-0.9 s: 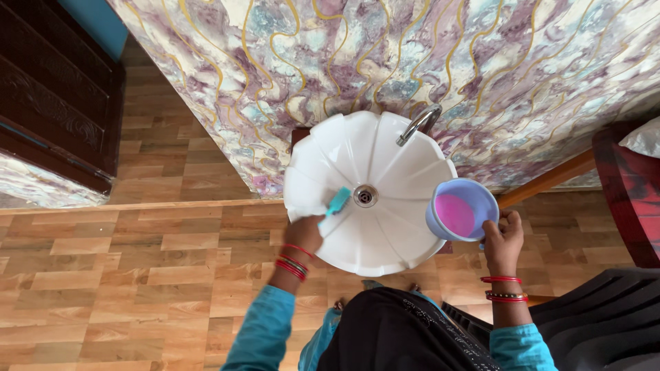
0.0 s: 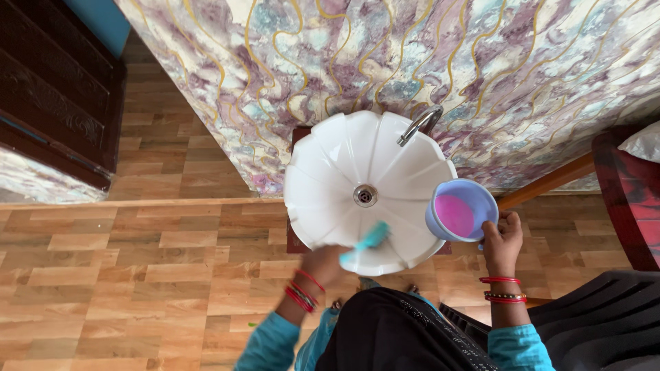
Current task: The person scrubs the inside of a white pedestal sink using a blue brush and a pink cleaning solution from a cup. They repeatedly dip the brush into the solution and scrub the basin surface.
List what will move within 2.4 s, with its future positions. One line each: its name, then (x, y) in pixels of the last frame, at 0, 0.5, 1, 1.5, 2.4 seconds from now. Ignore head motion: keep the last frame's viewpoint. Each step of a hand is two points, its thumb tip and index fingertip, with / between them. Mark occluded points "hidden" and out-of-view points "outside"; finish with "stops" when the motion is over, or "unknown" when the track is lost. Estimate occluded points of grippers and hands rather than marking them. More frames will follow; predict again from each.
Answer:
turquoise scrub brush: (369, 240) (375, 243) (376, 242) (364, 238) (319, 208)
left hand: (343, 262)/(352, 249) (339, 268)/(353, 255) (339, 271)/(357, 259) (336, 263)/(349, 247) (305, 238)/(305, 224)

